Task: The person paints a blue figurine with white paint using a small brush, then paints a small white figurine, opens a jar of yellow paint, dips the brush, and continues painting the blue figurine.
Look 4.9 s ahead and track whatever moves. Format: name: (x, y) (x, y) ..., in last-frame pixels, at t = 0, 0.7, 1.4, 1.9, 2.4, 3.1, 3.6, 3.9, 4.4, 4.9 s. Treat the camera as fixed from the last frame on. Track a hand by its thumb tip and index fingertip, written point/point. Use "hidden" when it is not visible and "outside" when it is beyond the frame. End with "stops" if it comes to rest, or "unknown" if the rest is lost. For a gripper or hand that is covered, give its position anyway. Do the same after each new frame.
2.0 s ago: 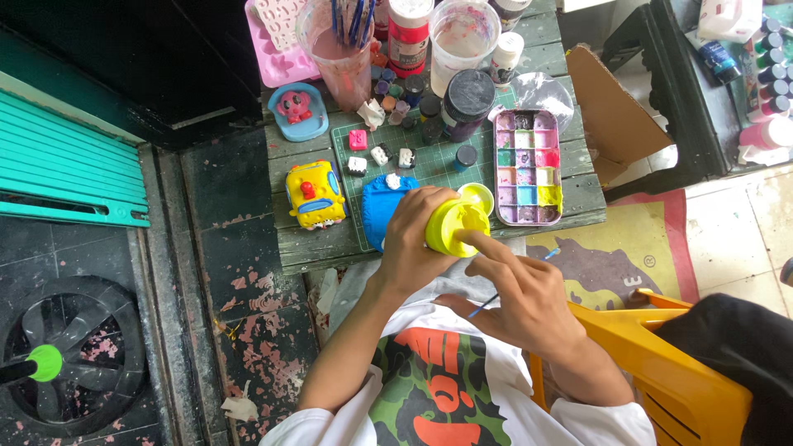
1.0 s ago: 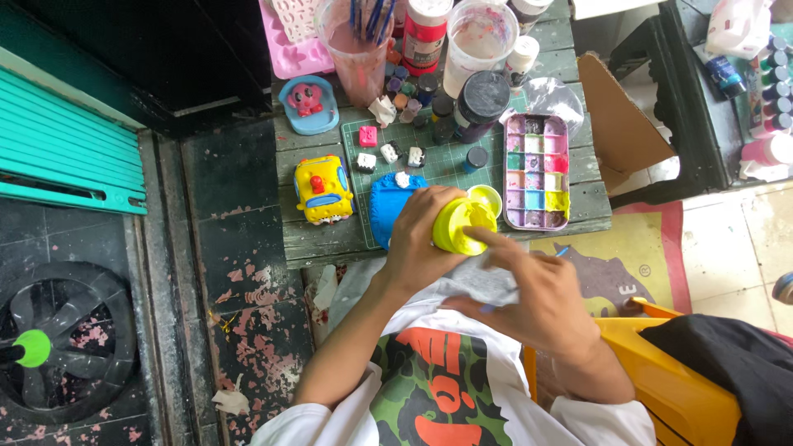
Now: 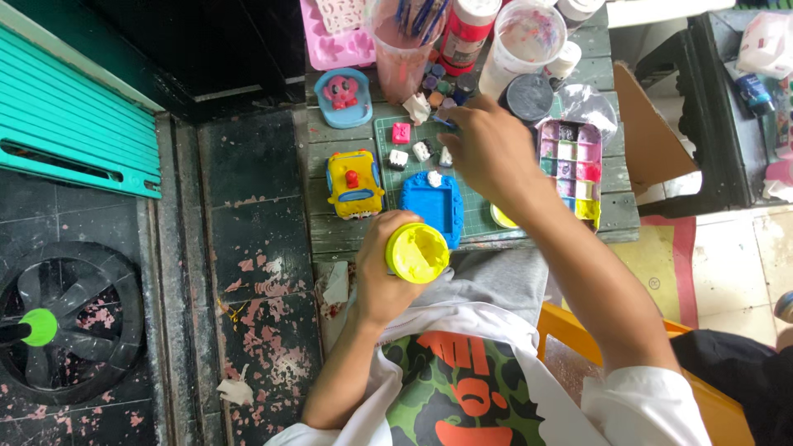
yellow paint jar: (416, 253) (409, 257) (425, 272) (447, 257) (466, 201) (484, 172) (487, 173) (493, 175) (497, 191) (495, 192)
thin blue paintbrush: (451, 124) (471, 112) (476, 108) (635, 155) (642, 199) (651, 193) (583, 178) (567, 178) (541, 195) (536, 198)
left hand: (441, 258)/(412, 218) (435, 263)/(407, 224) (444, 271)/(423, 231) (449, 260)/(449, 221) (480, 235)/(478, 167) (491, 204)/(483, 145) (494, 205)/(486, 147) (498, 208)/(492, 148) (489, 213)/(496, 159) (486, 212)/(496, 161)
right hand: (445, 142)/(445, 114) (425, 108)/(424, 108) (424, 104)/(435, 93) (720, 107)/(626, 144) (722, 177)/(640, 201) (663, 189)/(669, 195) (605, 162)/(591, 175) (592, 159)/(578, 171) (543, 188)/(549, 188) (535, 192)/(540, 190)

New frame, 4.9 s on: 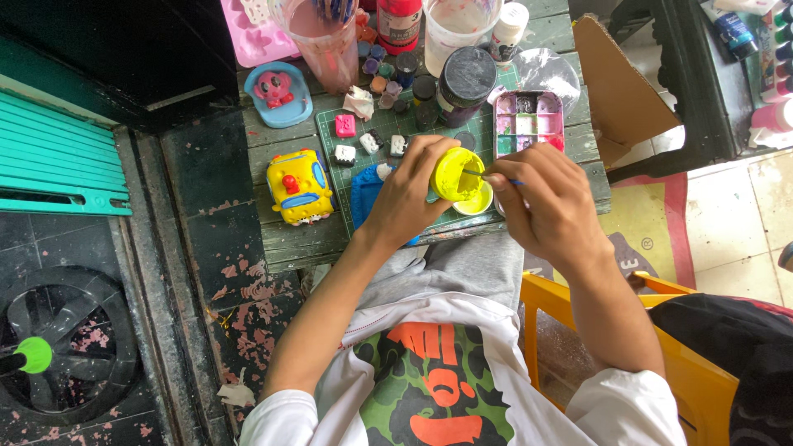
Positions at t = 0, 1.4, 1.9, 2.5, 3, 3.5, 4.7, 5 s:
yellow paint jar: (457, 175) (440, 148) stops
thin blue paintbrush: (496, 178) (601, 203) (560, 222) (540, 211) (550, 178) (550, 158) (542, 148) (565, 145)
blue clay figurine: (374, 202) (374, 202) (374, 202) (387, 210) (385, 221) (383, 223) (375, 227) (376, 224)
left hand: (455, 194)/(456, 141) (385, 235)/(357, 198) (368, 239)/(410, 248) (374, 224)/(411, 242) (380, 237)/(403, 243) (380, 242)/(396, 246) (380, 239)/(403, 242) (366, 231)/(389, 229)
right hand: (494, 172)/(498, 170) (673, 185)/(636, 204) (613, 222)/(599, 217) (575, 218)/(562, 210) (588, 187)/(574, 179) (581, 164)/(569, 156) (574, 148)/(559, 142) (608, 146)/(591, 139)

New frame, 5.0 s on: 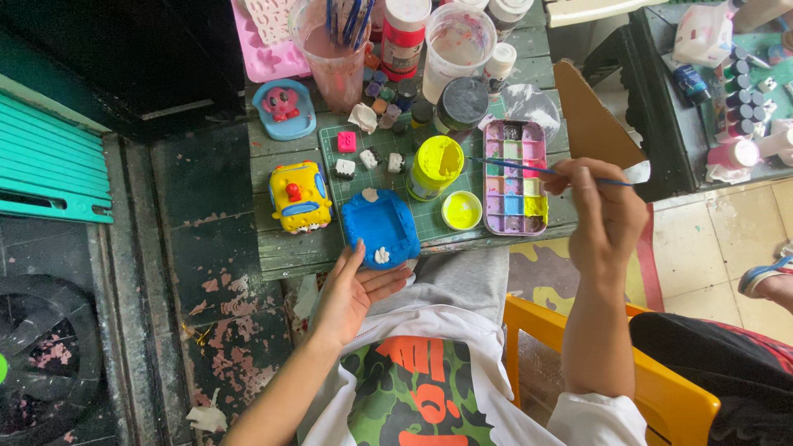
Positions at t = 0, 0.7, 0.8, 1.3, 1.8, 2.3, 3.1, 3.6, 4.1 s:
thin blue paintbrush: (548, 171) (556, 228) (545, 232) (517, 233) (516, 232) (510, 237) (544, 236) (560, 211) (623, 205)
blue clay figurine: (380, 228) (386, 232) (386, 233) (385, 241) (384, 253) (384, 259) (390, 253) (396, 249) (406, 247)
left hand: (357, 246)/(379, 246) (373, 244)/(379, 241) (376, 243)/(381, 238) (383, 262)/(378, 239) (380, 278)/(377, 249) (376, 292)/(373, 254) (385, 292)/(376, 244) (388, 289)/(381, 244) (396, 284)/(390, 240)
right hand: (586, 173)/(571, 166) (606, 222)/(586, 227) (602, 227)/(581, 230) (544, 257)/(541, 237) (528, 259)/(538, 238) (535, 271)/(536, 241) (553, 264)/(565, 249) (570, 247)/(579, 219) (625, 223)/(633, 212)

